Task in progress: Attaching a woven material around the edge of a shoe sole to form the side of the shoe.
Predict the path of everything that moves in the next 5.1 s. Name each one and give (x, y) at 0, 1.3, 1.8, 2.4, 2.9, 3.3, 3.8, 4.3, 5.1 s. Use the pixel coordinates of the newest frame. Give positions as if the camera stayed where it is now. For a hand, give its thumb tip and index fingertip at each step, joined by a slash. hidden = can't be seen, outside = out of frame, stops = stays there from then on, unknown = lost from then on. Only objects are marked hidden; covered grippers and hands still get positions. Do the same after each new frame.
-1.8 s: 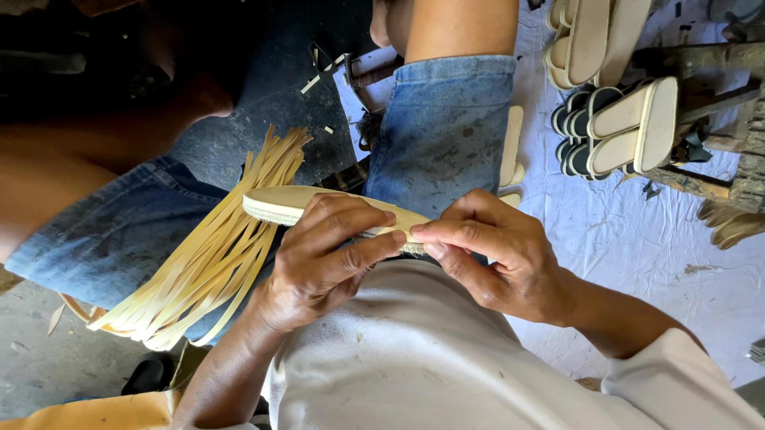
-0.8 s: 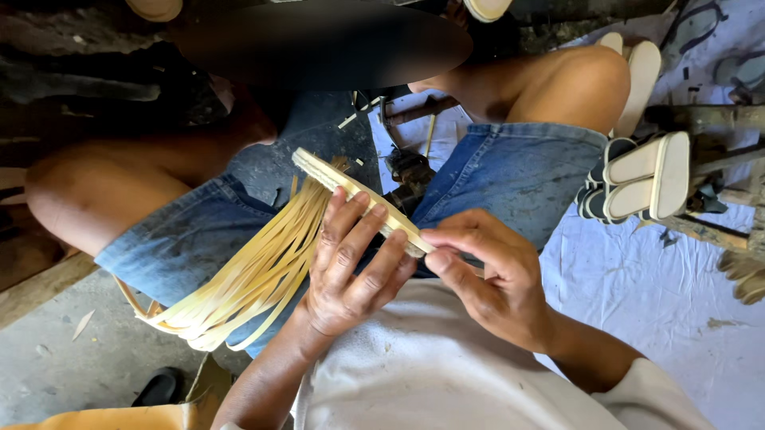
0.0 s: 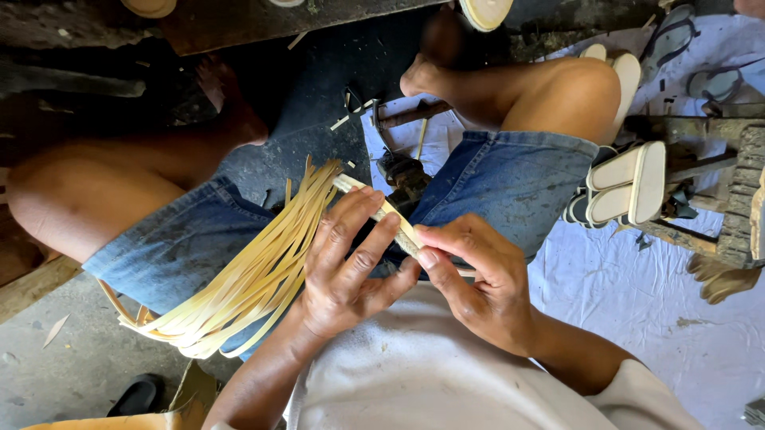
cream shoe sole with edge strip: (388, 217) (440, 280) (429, 271) (383, 258) (360, 258) (337, 244) (323, 235) stops
left hand: (416, 257)/(397, 222) (425, 301)/(436, 277) (395, 286)/(412, 271) (363, 274)/(364, 254) (340, 277)/(346, 256) (311, 258)/(317, 247) (289, 249)/(298, 236) (304, 260)/(295, 246) (298, 246)/(292, 235)
right hand: (428, 254)/(419, 231) (465, 306)/(441, 256) (472, 287)/(443, 258) (410, 262)/(382, 237) (388, 259)/(357, 244) (344, 247)/(322, 235) (336, 239)/(310, 225) (335, 244)/(305, 237) (332, 254)/(304, 224)

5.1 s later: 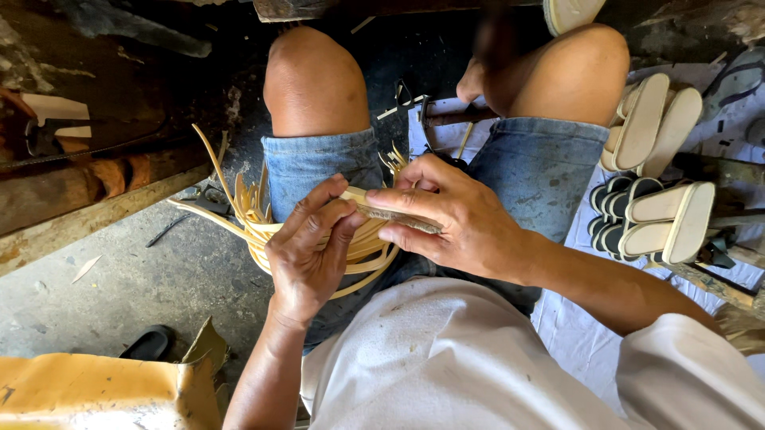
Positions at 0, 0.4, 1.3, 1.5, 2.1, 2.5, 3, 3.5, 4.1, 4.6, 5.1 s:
cream shoe sole with edge strip: (385, 210) (386, 235) (373, 229) (371, 230) (371, 229) (369, 229) (375, 240) (519, 195) (465, 200) (457, 205) (513, 188)
scissors with red and yellow handles: outside outside outside outside outside outside outside outside outside outside (654, 163)
left hand: (357, 218)/(354, 206) (364, 250)/(359, 229) (365, 242)/(356, 222) (362, 241)/(359, 231) (362, 240)/(362, 232) (364, 240)/(345, 210) (382, 251)/(378, 223) (437, 251)/(436, 215) (395, 255)/(396, 231) (383, 268)/(382, 235) (439, 249)/(431, 210)
right hand: (387, 231)/(369, 197) (404, 240)/(382, 204) (391, 250)/(375, 208) (392, 229)/(377, 215) (390, 220)/(372, 218) (391, 226)/(372, 225) (393, 242)/(379, 235) (463, 257)/(463, 217) outside outside (595, 189)/(621, 145)

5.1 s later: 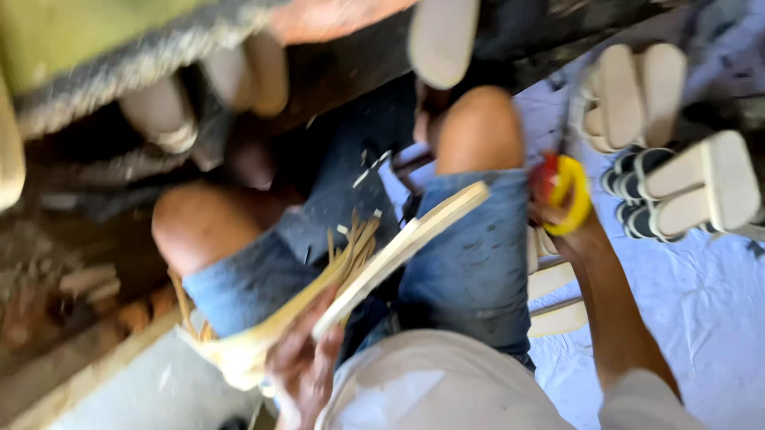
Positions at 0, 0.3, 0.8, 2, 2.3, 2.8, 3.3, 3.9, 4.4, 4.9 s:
cream shoe sole with edge strip: (400, 253) (422, 263) (436, 267) (440, 245) (445, 242) (451, 240) (449, 229) (449, 230) (354, 228) (293, 248)
scissors with red and yellow handles: (559, 173) (609, 257) (510, 291) (483, 370) (478, 368) (478, 361) (475, 361) (512, 339) (456, 240) hidden
left hand: (335, 333)/(328, 297) (372, 342)/(361, 311) (402, 356)/(399, 342) (384, 330)/(382, 301) (392, 334)/(391, 308) (392, 334)/(390, 303) (387, 325)/(383, 309) (382, 326)/(374, 295) (313, 326)/(304, 311) (275, 356)/(270, 327)
right hand: (532, 206)/(546, 154) (534, 289)/(589, 241) (451, 305)/(491, 271) (507, 418)/(472, 362) (497, 416)/(464, 352) (487, 404)/(463, 344) (482, 397)/(457, 357) (518, 375)/(532, 368) (449, 254)/(457, 220) (366, 42)/(365, 43)

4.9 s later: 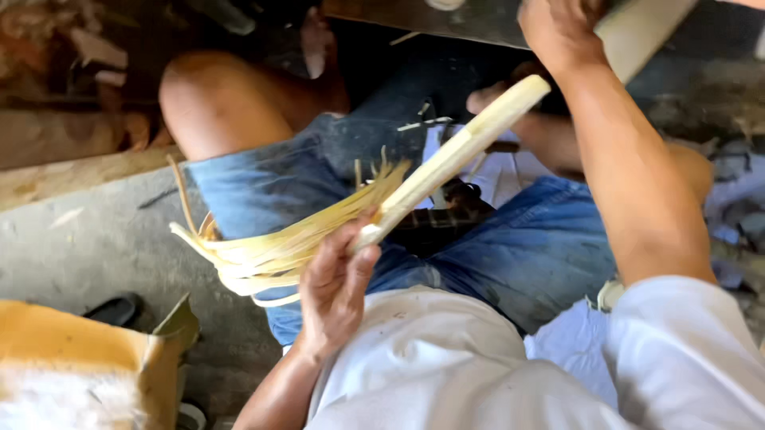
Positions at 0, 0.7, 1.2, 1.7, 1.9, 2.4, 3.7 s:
cream shoe sole with edge strip: (452, 158) (478, 201) (477, 219) (479, 217) (495, 218) (503, 209) (471, 198)
left hand: (370, 253)/(369, 222) (435, 263)/(446, 246) (430, 251)/(432, 228) (435, 231)/(438, 221) (445, 238)/(446, 222) (426, 222)/(426, 209) (418, 241)/(426, 229)
right hand: (538, 5)/(533, 5) (461, 236)/(458, 227) (479, 275)/(517, 184) (499, 225)/(502, 207) (490, 250)/(507, 217) (498, 292)/(486, 279) (492, 219)/(498, 204)

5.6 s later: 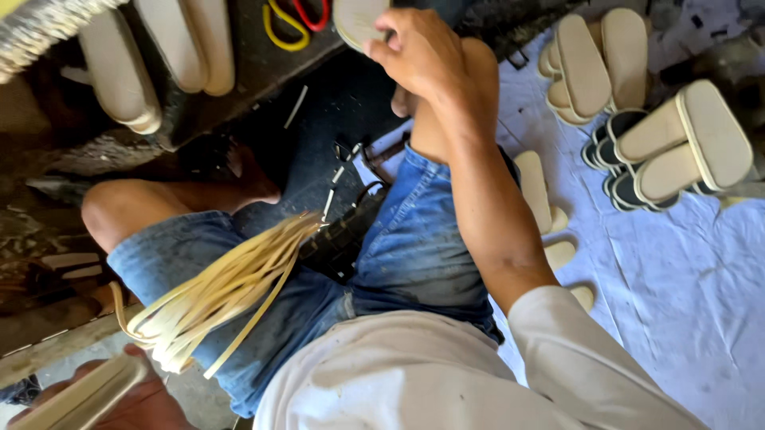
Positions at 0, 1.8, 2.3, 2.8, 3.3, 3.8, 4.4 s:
cream shoe sole with edge strip: (81, 397) (94, 373) (82, 387) (67, 404) (188, 354) (206, 277) (255, 214)
flat dark grey glue spreader: hidden hidden hidden hidden (185, 134) (167, 52) outside
left hand: outside/(18, 410) (84, 385)/(74, 349) unknown

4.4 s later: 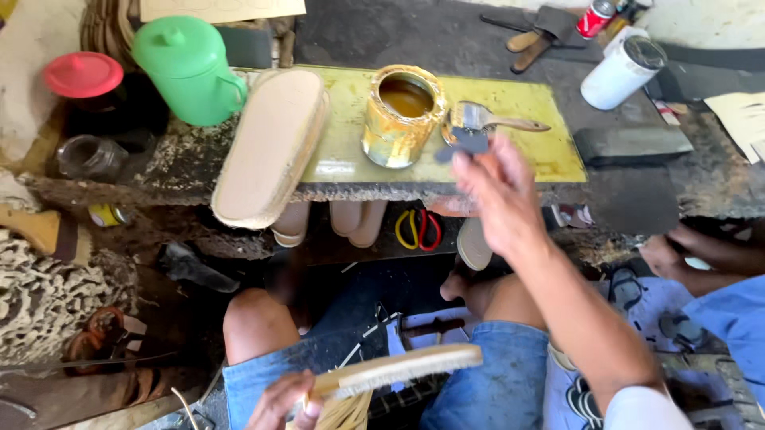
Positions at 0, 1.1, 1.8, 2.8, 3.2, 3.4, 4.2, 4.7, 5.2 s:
cream shoe sole with edge strip: (394, 370) (399, 373) (418, 384) (411, 375) (413, 374) (410, 374) (414, 372) stops
flat dark grey glue spreader: (464, 145) (455, 107) (421, 94) (443, 346) (434, 379) (427, 379) (422, 375) (425, 379) (441, 348)
left hand: (313, 405)/(320, 386) (335, 386)/(339, 388) (372, 387)/(374, 379) (388, 394)/(386, 386) (393, 397)/(393, 385) (394, 396)/(394, 385) (396, 395)/(396, 383) (397, 395)/(398, 385) (400, 401)/(400, 386)
right hand: (457, 162)/(459, 151) (449, 114)/(464, 101) (423, 101)/(429, 87) (455, 347)/(449, 328) (444, 388)/(446, 361) (438, 388)/(441, 363) (427, 383)/(430, 353) (430, 386)/(435, 358) (448, 349)/(450, 329)

